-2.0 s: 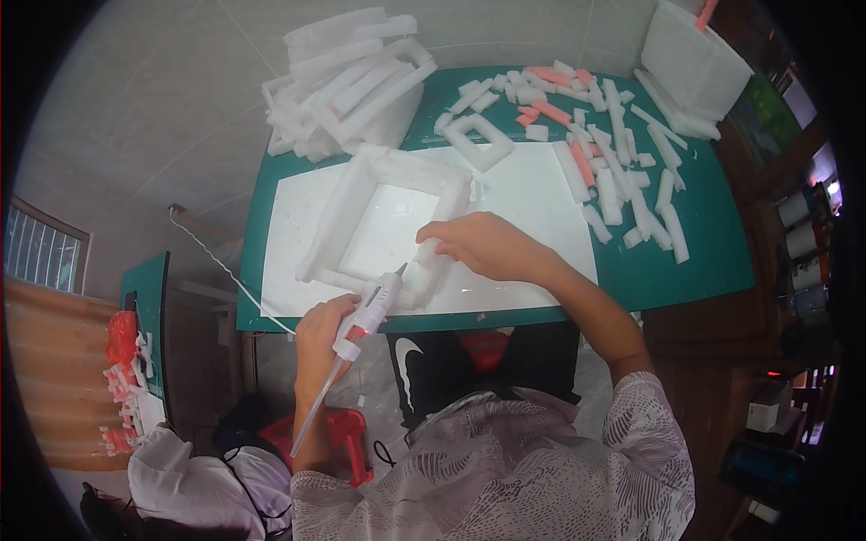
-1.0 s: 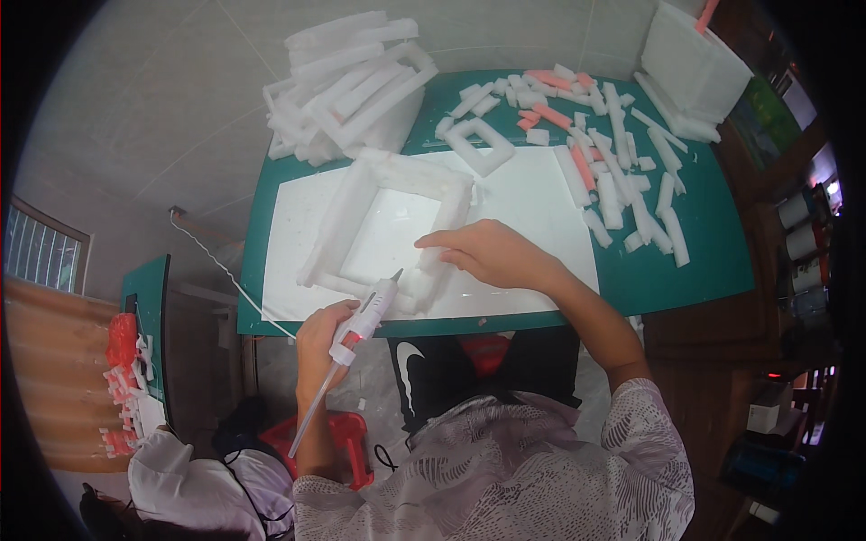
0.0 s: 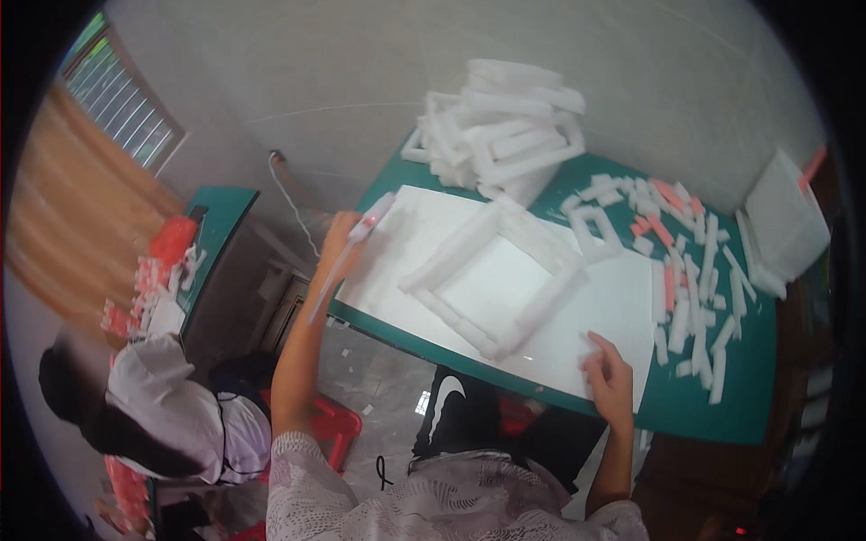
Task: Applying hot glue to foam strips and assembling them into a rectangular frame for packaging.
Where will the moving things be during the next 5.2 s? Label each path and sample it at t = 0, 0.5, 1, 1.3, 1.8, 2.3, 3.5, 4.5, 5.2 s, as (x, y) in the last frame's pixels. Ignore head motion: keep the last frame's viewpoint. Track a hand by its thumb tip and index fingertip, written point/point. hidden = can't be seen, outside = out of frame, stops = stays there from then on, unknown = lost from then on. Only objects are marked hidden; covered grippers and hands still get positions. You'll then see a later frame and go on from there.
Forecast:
white hot glue gun: (368, 222) (405, 202) (404, 209) stops
left hand: (363, 233)/(362, 221) (392, 216)/(390, 198) (321, 286)/(320, 283) (328, 387)/(327, 386) (418, 430)/(417, 429) (430, 424)/(430, 425) unknown
right hand: (590, 363)/(589, 339) (590, 355)/(587, 341) (591, 359)/(588, 347) (606, 351)/(603, 338) (618, 350)/(615, 339) (618, 350)/(618, 338) (608, 383)/(610, 377) (571, 355)/(576, 348) (575, 355)/(575, 354)

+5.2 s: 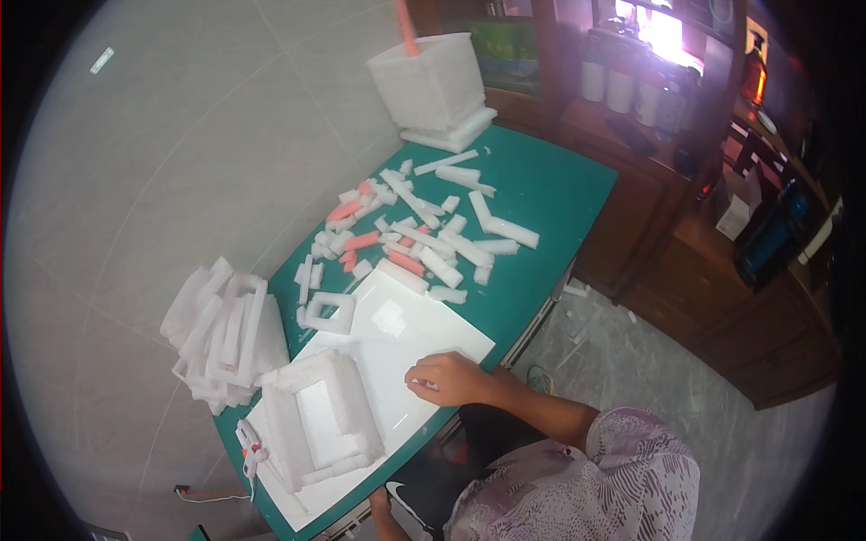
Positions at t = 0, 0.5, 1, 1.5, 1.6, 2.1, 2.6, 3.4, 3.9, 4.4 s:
left hand: (367, 472)/(367, 467) (359, 471)/(359, 465) (361, 477)/(358, 475) (381, 477)/(374, 472) stops
right hand: (414, 388)/(416, 385) (416, 395)/(416, 392) (420, 388)/(417, 385) (419, 377)/(416, 371) (418, 378)/(415, 373) (429, 286)/(425, 271) (453, 207)/(449, 192) (454, 237)/(450, 226) (477, 205)/(473, 185) (481, 227)/(473, 213)

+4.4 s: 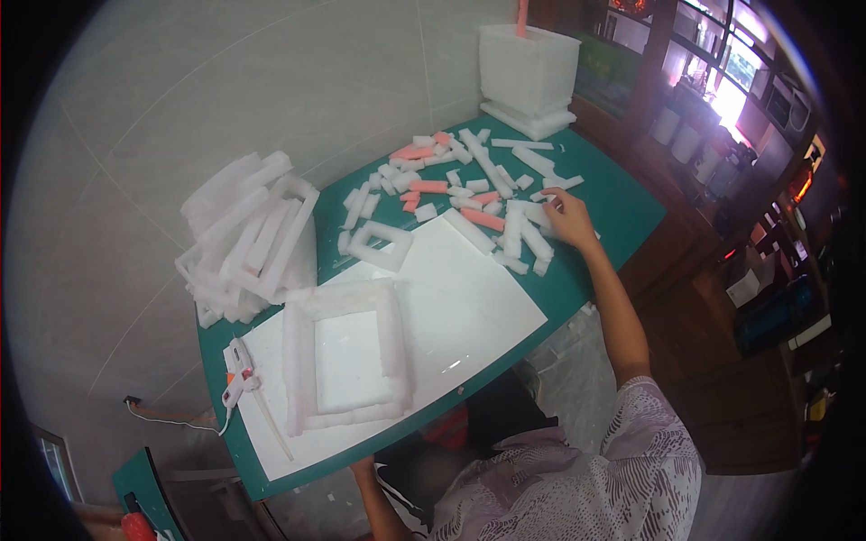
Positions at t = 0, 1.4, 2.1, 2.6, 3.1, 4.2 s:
right hand: (548, 212)/(544, 197) (523, 220)/(519, 198) (520, 210)/(520, 206) (521, 209)/(515, 202) (520, 209)/(514, 200) (496, 208)/(493, 197)

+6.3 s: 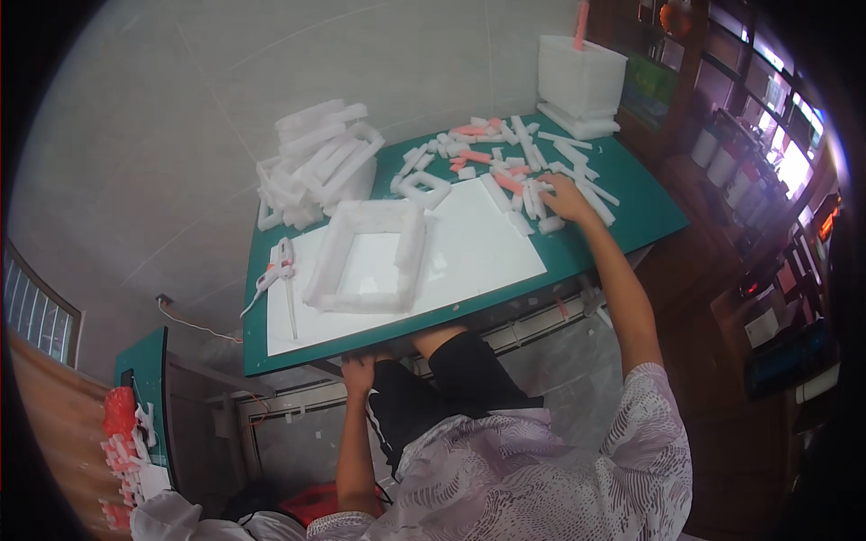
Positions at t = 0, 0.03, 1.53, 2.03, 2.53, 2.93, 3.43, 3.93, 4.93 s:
large white rectangular foam frame: (368, 256) (368, 256) (366, 259) (382, 264) (383, 266) (386, 263) (381, 261) (373, 254) (374, 251)
left hand: (370, 355)/(351, 348) (370, 355)/(351, 348) (331, 335)/(301, 317) (346, 339)/(318, 322) (349, 341)/(328, 325) (348, 339)/(330, 322) (350, 333)/(330, 319) (344, 312)/(315, 297) (345, 311)/(334, 302)
right hand: (540, 194)/(538, 180) (540, 194)/(537, 180) (469, 163)/(465, 155) (456, 157)/(449, 144) (453, 162)/(453, 148) (445, 155)/(439, 148) (458, 152)/(453, 146) (457, 162)/(448, 146) (426, 200)/(418, 189)

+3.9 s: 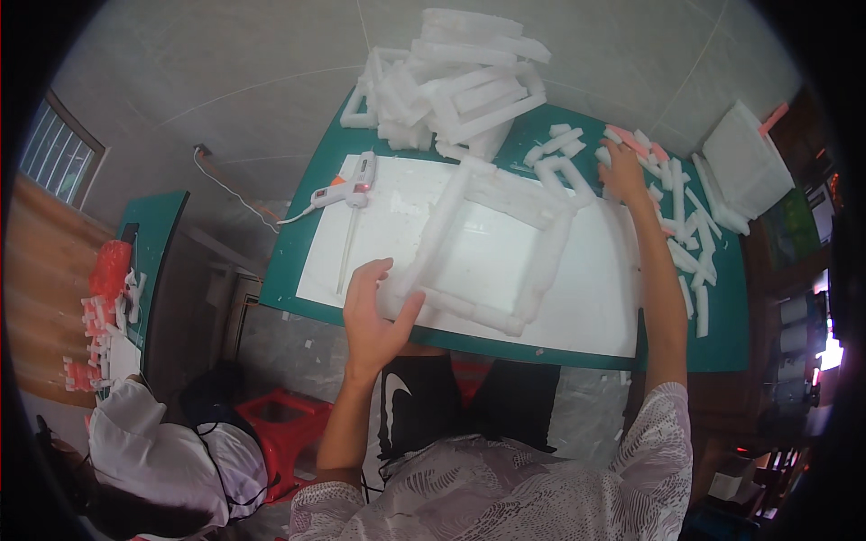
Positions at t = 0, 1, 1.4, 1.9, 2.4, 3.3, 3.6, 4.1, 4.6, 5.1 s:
small white foam piece: (564, 142) (564, 142) (564, 142) (564, 142) (572, 151) (588, 140) (616, 188) (543, 307) (531, 308) (531, 305)
left hand: (418, 297)/(390, 263) (421, 297)/(414, 285) (482, 338)/(479, 314) (482, 342)/(469, 325) (484, 342)/(472, 322) (479, 334)/(471, 314) (479, 324)/(473, 306) (486, 326)/(482, 309) stops
right hand: (603, 168)/(602, 145) (573, 210)/(567, 189) (619, 180)/(620, 168) (597, 154)/(592, 136) (586, 156)/(575, 140) (583, 153)/(586, 137) (612, 188)/(606, 163) (540, 314)/(559, 282) (538, 309)/(550, 294) (532, 311)/(546, 293)

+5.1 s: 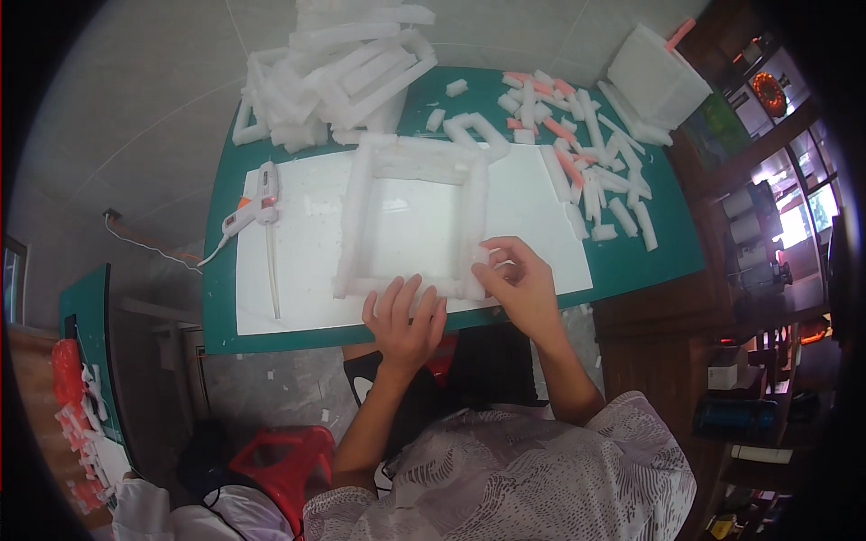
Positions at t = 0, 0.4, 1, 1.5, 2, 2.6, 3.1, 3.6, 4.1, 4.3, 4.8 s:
white hot glue gun: (261, 199) (261, 199) (261, 199) (261, 199) (261, 194) (295, 131) (322, 85) (346, 88) (365, 87) stops
small white foam piece: (475, 266) (479, 283) (467, 276) (525, 92) (479, 66) (456, 71) (449, 41) (455, 35) (471, 34) stops
left hand: (437, 303)/(430, 290) (437, 308)/(427, 289) (456, 301)/(440, 272) (236, 243)/(226, 206) (241, 230)/(237, 199) (277, 138)/(265, 119) (282, 104)/(271, 85) (306, 106)/(296, 81) (313, 96)/(309, 75) stops
right hand: (476, 272)/(485, 250) (488, 283)/(488, 254) (477, 295)/(464, 264) (525, 127)/(510, 82) (475, 98)/(463, 63) (463, 112)/(457, 78) (451, 87)/(458, 57) (458, 80)/(466, 48) (468, 82)/(474, 49) stops

